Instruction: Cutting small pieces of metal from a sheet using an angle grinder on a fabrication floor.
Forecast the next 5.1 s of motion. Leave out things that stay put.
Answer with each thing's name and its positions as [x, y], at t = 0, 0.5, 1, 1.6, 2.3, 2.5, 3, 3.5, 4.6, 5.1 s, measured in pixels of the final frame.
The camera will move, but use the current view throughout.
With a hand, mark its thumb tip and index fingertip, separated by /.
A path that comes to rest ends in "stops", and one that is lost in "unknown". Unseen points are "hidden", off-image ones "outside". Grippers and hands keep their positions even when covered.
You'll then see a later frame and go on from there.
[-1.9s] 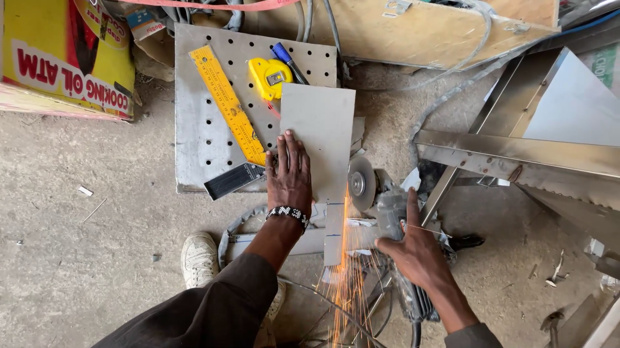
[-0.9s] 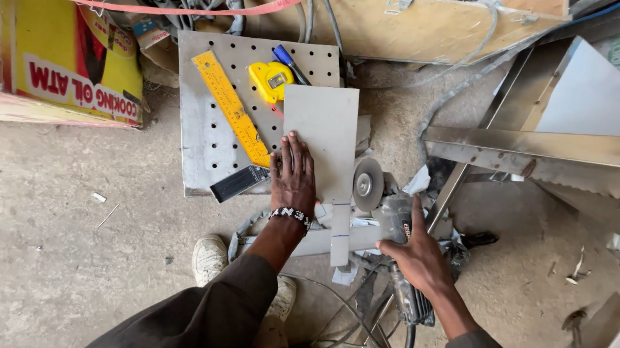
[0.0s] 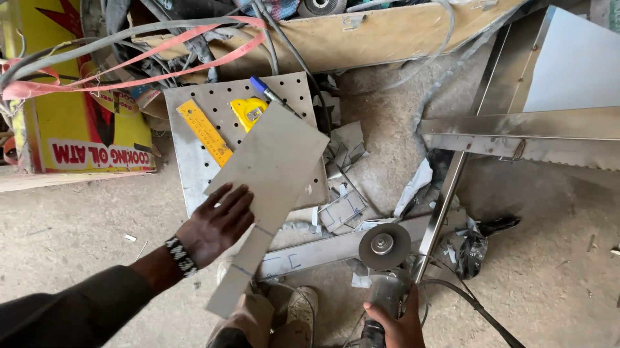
angle grinder: [386, 290] [385, 289] [420, 250] [426, 237] [420, 231] [414, 235] [408, 209] [400, 216] [440, 231] [450, 214]
large metal sheet with narrow marked strip: [271, 169] [224, 174] [200, 180] stops
small rectangular metal piece: hidden hidden hidden [376, 150] [340, 184] [345, 185] [348, 178] [351, 173] [370, 154] [376, 150]
left hand: [235, 216]/[248, 212] [214, 222]/[230, 211] [350, 182]/[345, 170] [374, 153]/[373, 147] [348, 192]/[343, 194] [346, 189]/[347, 192] [345, 183]/[349, 180] [352, 179]/[341, 166] [367, 162]/[356, 148] [375, 160]/[365, 148]
right hand: [360, 287]/[404, 245] [368, 278]/[413, 242] [390, 248]/[417, 224] [410, 254]/[425, 242] [419, 247]/[410, 236] [411, 244]/[412, 222] [402, 219]/[434, 195] [382, 235]/[426, 197] [418, 220]/[475, 173] [428, 239]/[483, 192]

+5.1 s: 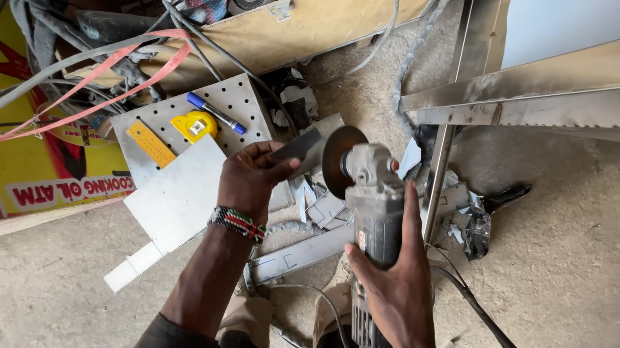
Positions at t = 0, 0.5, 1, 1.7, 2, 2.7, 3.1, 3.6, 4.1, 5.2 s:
angle grinder: [374, 213] [383, 233] [357, 193] [369, 204] [356, 178] [363, 225] [365, 194] [348, 175] [365, 195] [372, 207]
small rectangular metal piece: [298, 151] [288, 163] [297, 161] [293, 162] [296, 155] [284, 142] [279, 160] [295, 163] [288, 156] [286, 138]
left hand: [298, 162]/[287, 150] [283, 162]/[284, 152] [291, 163]/[281, 141] [277, 159]/[267, 144] [287, 152]/[278, 135] [268, 136]/[259, 119] [271, 149]/[279, 135] [287, 155]/[288, 153] [279, 149]/[277, 147] [274, 145]/[254, 126]
right hand: [348, 245]/[412, 182] [345, 251]/[410, 185] [337, 230]/[391, 156] [347, 242]/[402, 172] [340, 218]/[385, 142] [347, 261]/[390, 194] [346, 233]/[397, 160] [336, 211]/[377, 132] [349, 234]/[393, 161] [359, 245]/[400, 177]

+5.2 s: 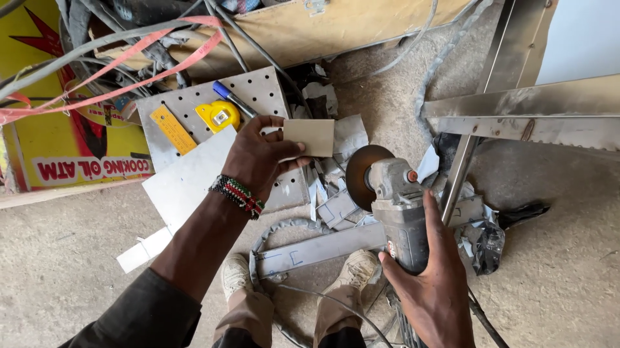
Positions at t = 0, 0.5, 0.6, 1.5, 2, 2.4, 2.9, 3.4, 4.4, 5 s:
angle grinder: [399, 217] [403, 214] [402, 215] [396, 193] [414, 216] [389, 193] [388, 246] [428, 230] [479, 205] [437, 166]
small rectangular metal piece: [309, 137] [313, 152] [307, 158] [326, 160] [320, 158] [319, 160] [272, 154] [279, 151] [279, 151] hidden
small rectangular metal piece: hidden hidden hidden hidden hidden hidden hidden hidden [363, 154] [347, 107]
left hand: [303, 145]/[283, 124] [315, 165]/[301, 134] [318, 167]/[306, 133] [324, 155]/[324, 156] [311, 153]/[310, 144] [317, 152]/[315, 145] [256, 148]/[268, 137] [334, 202]/[345, 187] [366, 163]/[366, 155] [335, 119]/[313, 93]
right hand: [382, 254]/[432, 190] [383, 253]/[437, 188] [382, 253]/[438, 186] [375, 236]/[432, 166] [387, 258]/[451, 190] [372, 236]/[427, 165] [373, 280]/[417, 220] [407, 255]/[451, 211] [436, 223]/[504, 175] [403, 201]/[494, 137]

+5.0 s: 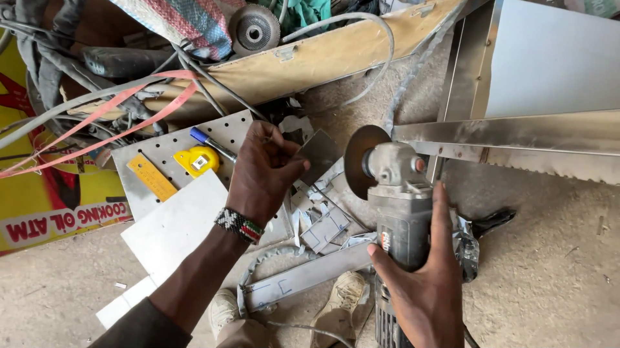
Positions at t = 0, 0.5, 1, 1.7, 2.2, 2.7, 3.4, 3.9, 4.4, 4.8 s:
angle grinder: [399, 211] [379, 211] [395, 232] [380, 260] [399, 221] [380, 235] [395, 214] [389, 262] [416, 265] [418, 266]
small rectangular metal piece: [316, 157] [306, 159] [309, 158] [306, 161] [313, 181] [311, 175] [327, 186] [316, 164] [325, 177] [335, 184]
left hand: [306, 167]/[283, 147] [304, 164]/[290, 146] [304, 161]/[283, 142] [302, 157]/[290, 141] [303, 178]/[303, 160] [307, 173]/[306, 158] [323, 182]/[321, 177] [305, 168]/[303, 153] [322, 193]/[315, 166] [323, 181]/[314, 175]
right hand: [372, 246]/[444, 182] [355, 253]/[418, 185] [362, 264]/[436, 204] [356, 294]/[415, 237] [368, 259]/[443, 194] [355, 276]/[415, 212] [368, 255]/[438, 190] [372, 299]/[421, 240] [390, 298]/[450, 242] [393, 299]/[455, 244]

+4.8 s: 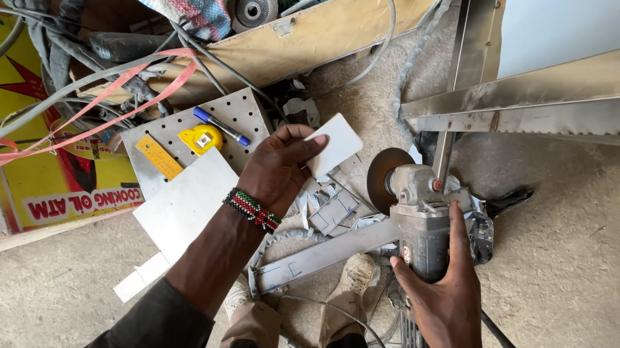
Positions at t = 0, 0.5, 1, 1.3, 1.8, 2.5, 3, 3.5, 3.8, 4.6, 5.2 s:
angle grinder: [419, 224] [417, 222] [423, 214] [423, 185] [395, 190] [413, 180] [397, 205] [415, 200] [410, 168] [409, 191] [385, 239]
small rectangular metal piece: [333, 145] [330, 146] [335, 151] [329, 149] [327, 151] [332, 142] [319, 130] [322, 131] [329, 136] [324, 138] [264, 161]
left hand: [321, 142]/[311, 136] [333, 156]/[327, 129] [326, 153]/[324, 138] [319, 148]/[319, 144] [324, 147]/[324, 140] [323, 139]/[323, 130] [308, 126]/[309, 124] [310, 137]/[311, 128] [321, 140]/[314, 139] [313, 144]/[310, 140] [249, 152]/[255, 151]
right hand: [393, 257]/[459, 202] [392, 255]/[456, 199] [395, 247]/[467, 187] [387, 222]/[475, 161] [372, 230]/[437, 161] [381, 219]/[457, 154] [377, 246]/[434, 180] [388, 238]/[460, 175] [384, 211]/[457, 141] [378, 230]/[450, 168] [368, 271]/[416, 213]

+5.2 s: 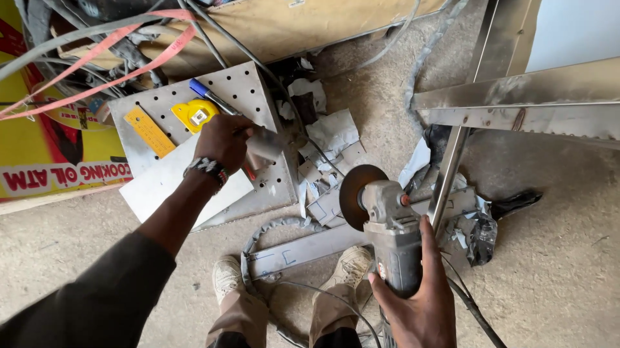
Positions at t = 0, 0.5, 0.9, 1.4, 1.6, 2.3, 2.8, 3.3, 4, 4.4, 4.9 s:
angle grinder: [391, 240] [433, 216] [446, 197] [454, 202] [463, 190] [451, 193] [477, 155] [445, 211] [440, 212] [458, 198] [449, 149]
small rectangular metal piece: hidden [357, 152] [359, 150] [363, 146] [368, 134] [357, 91] [373, 110] [366, 99] [353, 100] [337, 98] [351, 126]
left hand: [247, 132]/[254, 132] [340, 200]/[353, 184] [355, 157]/[354, 145] [355, 151]/[364, 154] [365, 141]/[363, 128] [349, 96]/[338, 71] [370, 110]/[365, 84] [353, 100]/[345, 82] [339, 97]/[339, 77] [335, 108]/[331, 99] [353, 117]/[338, 87]
right hand: [370, 274]/[428, 214] [400, 241]/[456, 191] [426, 221]/[477, 182] [428, 220]/[491, 179] [426, 213]/[511, 162] [416, 208]/[532, 131] [428, 205]/[553, 131] [410, 255]/[497, 188] [404, 253]/[487, 188] [417, 243]/[513, 177] [412, 202]/[515, 117]

